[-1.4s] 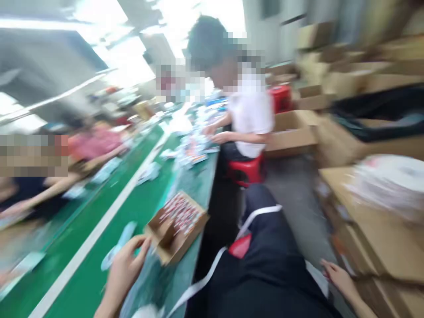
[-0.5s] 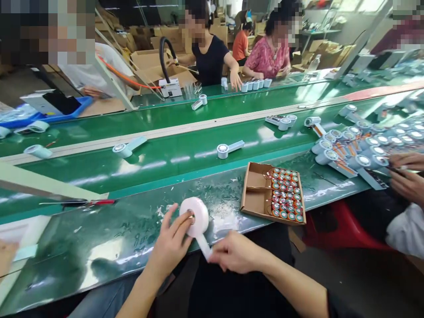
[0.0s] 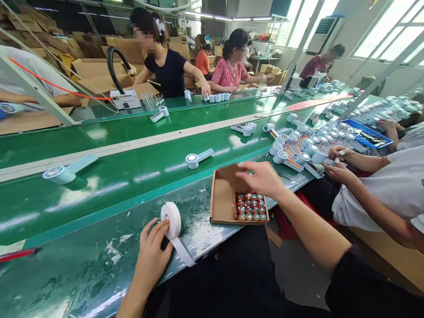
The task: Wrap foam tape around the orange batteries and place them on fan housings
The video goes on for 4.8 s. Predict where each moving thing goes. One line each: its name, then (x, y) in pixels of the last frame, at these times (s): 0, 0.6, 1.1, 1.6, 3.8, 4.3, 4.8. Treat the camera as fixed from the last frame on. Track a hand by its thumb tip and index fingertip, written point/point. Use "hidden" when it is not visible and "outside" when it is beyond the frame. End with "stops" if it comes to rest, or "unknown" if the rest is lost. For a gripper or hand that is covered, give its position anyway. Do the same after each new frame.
white foam tape roll: (171, 220) (176, 212) (178, 217) (179, 221) hidden (181, 213) (170, 216)
cardboard divider: (232, 177) (247, 189) (261, 176) (259, 175) hidden hidden hidden
white tape backing strip: (184, 253) (184, 253) (184, 253) (184, 253) (184, 253) (308, 222) hidden
right hand: (242, 174)/(242, 173) (246, 180)/(241, 174) (238, 194)/(238, 198) (247, 170)/(246, 174) (378, 236)/(365, 233) (321, 209)/(309, 212) (266, 201)/(262, 198)

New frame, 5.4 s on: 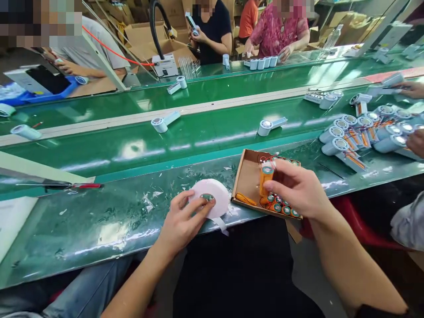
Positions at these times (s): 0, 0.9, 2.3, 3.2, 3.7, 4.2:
white foam tape roll: (209, 199) (191, 198) hidden hidden (212, 195) (206, 188)
orange battery: (266, 179) outside (286, 130) (280, 125) (278, 122) (278, 122)
light blue fan housing: (270, 125) (270, 125) (276, 135) (260, 99) (273, 116) (273, 116)
left hand: (203, 211)/(212, 205) (194, 217)/(200, 207) (270, 134)/(271, 133) unknown
right hand: (264, 178)/(258, 170) outside (279, 134)/(278, 131) (268, 113)/(274, 109) (230, 243)/(228, 234) (240, 191)/(242, 187)

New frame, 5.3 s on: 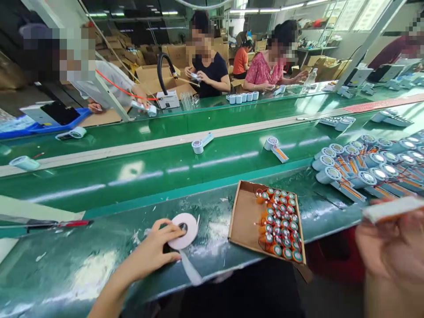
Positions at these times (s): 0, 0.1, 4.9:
white foam tape roll: (182, 231) (181, 241) (181, 241)
orange battery: (394, 213) (373, 223) hidden
left hand: (179, 242)/(187, 237) (185, 208)/(185, 211) outside
right hand: (397, 206)/(404, 197) (383, 216)/(387, 204) unknown

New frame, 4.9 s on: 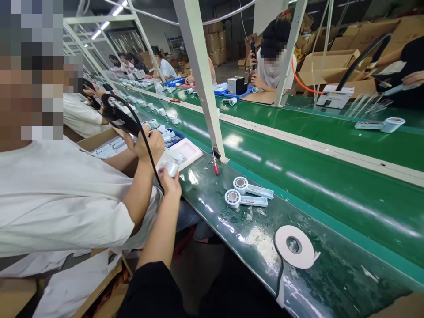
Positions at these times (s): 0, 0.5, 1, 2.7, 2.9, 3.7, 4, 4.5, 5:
white foam tape roll: (294, 246) (294, 246) (294, 246) (411, 288) (389, 300) (322, 249) stops
light blue fan housing: (170, 167) (337, 221) hidden (300, 186) (300, 186) (304, 179) (379, 215) (389, 210) outside
light blue fan housing: (243, 200) (243, 200) (253, 204) (300, 216) stops
left hand: (166, 168)/(167, 165) (276, 216)/(271, 190) (276, 232)/(289, 221) (359, 269)/(409, 296) outside (294, 183)/(293, 181) (346, 208)/(347, 211) (372, 197)/(365, 199) (361, 273)/(368, 271)

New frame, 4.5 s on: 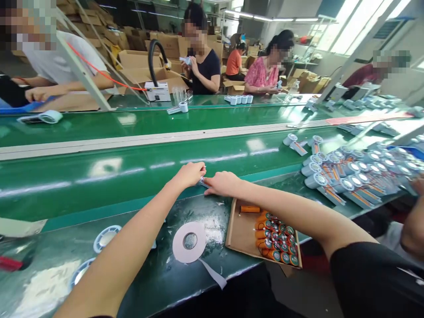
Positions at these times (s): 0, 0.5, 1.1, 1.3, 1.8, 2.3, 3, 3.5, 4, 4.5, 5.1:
white foam tape roll: (189, 242) (189, 242) (189, 242) (189, 242) (195, 237) (170, 232) (218, 234) (217, 236) (216, 236) (222, 245) (227, 238)
cardboard box of orange batteries: (264, 232) (264, 232) (263, 223) (266, 224) (265, 228) stops
orange battery: hidden hidden hidden hidden hidden hidden hidden (289, 212) (272, 221) hidden hidden
orange battery: hidden hidden hidden hidden hidden hidden hidden hidden hidden (302, 215) (248, 238)
light blue fan housing: (202, 180) (247, 138) (270, 159) stops
left hand: (204, 172)/(204, 174) (208, 239)/(212, 231) (304, 244)/(296, 223) (284, 244)/(274, 218) (194, 261)/(196, 247) (179, 252)/(182, 238) (213, 253)/(223, 241) (212, 256)/(221, 243) (212, 256)/(219, 245) (214, 261)/(227, 249) (210, 258)/(221, 251)
right hand: (206, 193)/(208, 183) (249, 146)/(250, 148) (302, 199)/(292, 193) (277, 220)/(268, 208) (258, 243)/(251, 222) (263, 248)/(259, 244) (267, 222)/(268, 223) (302, 201)/(297, 204) (280, 219)/(279, 216) (298, 219)/(305, 206) (248, 243)/(251, 243)

